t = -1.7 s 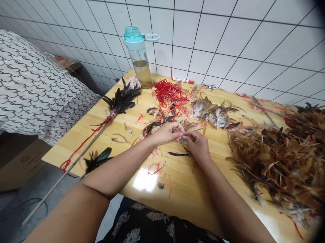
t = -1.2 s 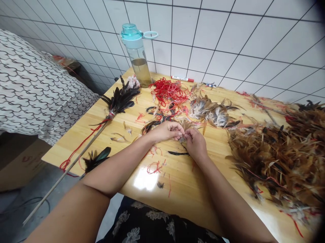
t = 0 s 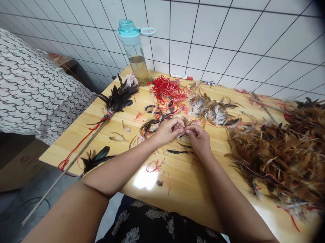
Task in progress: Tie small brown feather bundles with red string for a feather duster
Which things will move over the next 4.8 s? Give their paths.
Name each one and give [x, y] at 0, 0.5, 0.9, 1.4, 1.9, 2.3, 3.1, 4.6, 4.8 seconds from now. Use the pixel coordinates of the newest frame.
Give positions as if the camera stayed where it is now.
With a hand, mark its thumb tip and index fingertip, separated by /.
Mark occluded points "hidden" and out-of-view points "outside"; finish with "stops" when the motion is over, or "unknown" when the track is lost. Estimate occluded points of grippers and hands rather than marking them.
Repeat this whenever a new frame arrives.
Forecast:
small brown feather bundle: [185, 126] [186, 127] [186, 128] [187, 128] [187, 127] [187, 128] [185, 130] [197, 124] [200, 125]
left hand: [183, 131]/[184, 128] [182, 131]/[184, 130] [182, 131]/[184, 131] [182, 130]/[184, 132] [182, 129]/[184, 133] [180, 128]/[181, 132] [173, 126]/[176, 130] [183, 130]/[187, 130] [182, 127]/[185, 126]
right hand: [186, 130]/[184, 130] [184, 132]/[181, 132] [188, 131]/[183, 133] [195, 128]/[191, 133] [193, 128]/[189, 131] [188, 137]/[187, 143] [193, 146]/[190, 151] [197, 128]/[203, 132] [204, 124]/[206, 127]

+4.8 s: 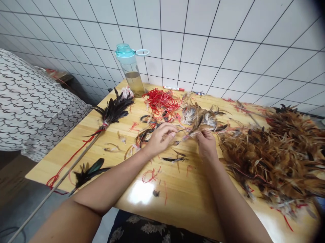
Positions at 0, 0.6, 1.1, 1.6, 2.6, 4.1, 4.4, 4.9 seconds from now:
small brown feather bundle: [192, 132] [179, 127] [177, 127] [179, 129] [181, 132] stops
left hand: [176, 135]/[179, 133] [180, 136]/[179, 136] [179, 136]/[178, 136] [181, 139]/[176, 141] [179, 137]/[179, 142] [172, 140]/[175, 138] [179, 143]/[178, 142] [177, 139]/[177, 139]
right hand: [196, 131]/[198, 133] [191, 131]/[192, 128] [180, 137]/[180, 136] [182, 136]/[183, 137] [187, 134]/[186, 140] [183, 136]/[183, 138] [182, 137]/[182, 139] [185, 134]/[185, 135]

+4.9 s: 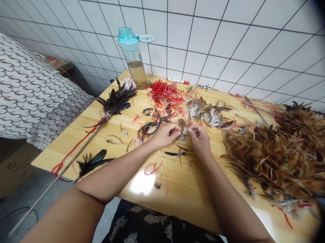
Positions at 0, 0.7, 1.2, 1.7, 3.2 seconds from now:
small brown feather bundle: [184, 128] [185, 124] [190, 125] [303, 140] hidden
right hand: [188, 129]/[189, 130] [188, 129]/[185, 132] [185, 132]/[187, 134] [275, 151]/[274, 154] [258, 177]/[260, 165]

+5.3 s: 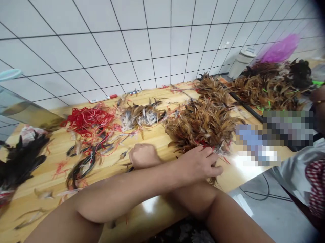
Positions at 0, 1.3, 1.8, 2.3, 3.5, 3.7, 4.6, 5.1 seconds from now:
left hand: [214, 168]/[217, 169] [219, 167]/[215, 165] [209, 144]/[213, 145] [151, 138]/[158, 133] [111, 176]/[114, 176] [102, 166]/[106, 166] [119, 160]/[117, 158] [104, 157]/[106, 157]

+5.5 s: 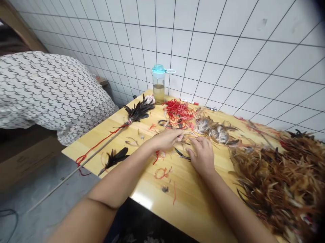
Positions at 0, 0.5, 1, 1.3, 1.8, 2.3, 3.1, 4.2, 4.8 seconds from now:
left hand: [178, 139]/[179, 142] [182, 141]/[183, 143] [184, 139]/[187, 139] [186, 146]/[187, 144] [182, 146]/[184, 148] [181, 145]/[182, 148] [189, 144]/[187, 145] [151, 132]/[152, 133] [187, 143]/[184, 143]
right hand: [188, 148]/[190, 138] [190, 146]/[186, 149] [193, 144]/[189, 148] [195, 143]/[192, 146] [192, 145]/[192, 140] [189, 147]/[187, 146] [188, 147]/[186, 153] [190, 145]/[185, 146] [189, 146]/[184, 148]

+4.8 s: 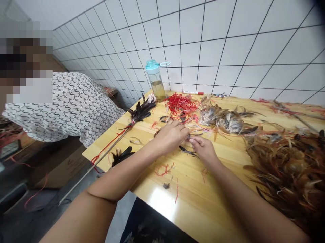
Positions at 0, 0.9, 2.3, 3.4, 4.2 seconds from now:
thin tuft of brown feathers: [190, 136] [190, 133] [189, 132] [186, 134] [194, 131]
curved loose brown feather: [136, 141] [136, 141] [136, 141] [135, 140] [177, 124]
left hand: [186, 136]/[183, 137] [143, 151]/[140, 150] [188, 136]/[184, 137] [127, 141]/[134, 136] [175, 125]/[172, 126]

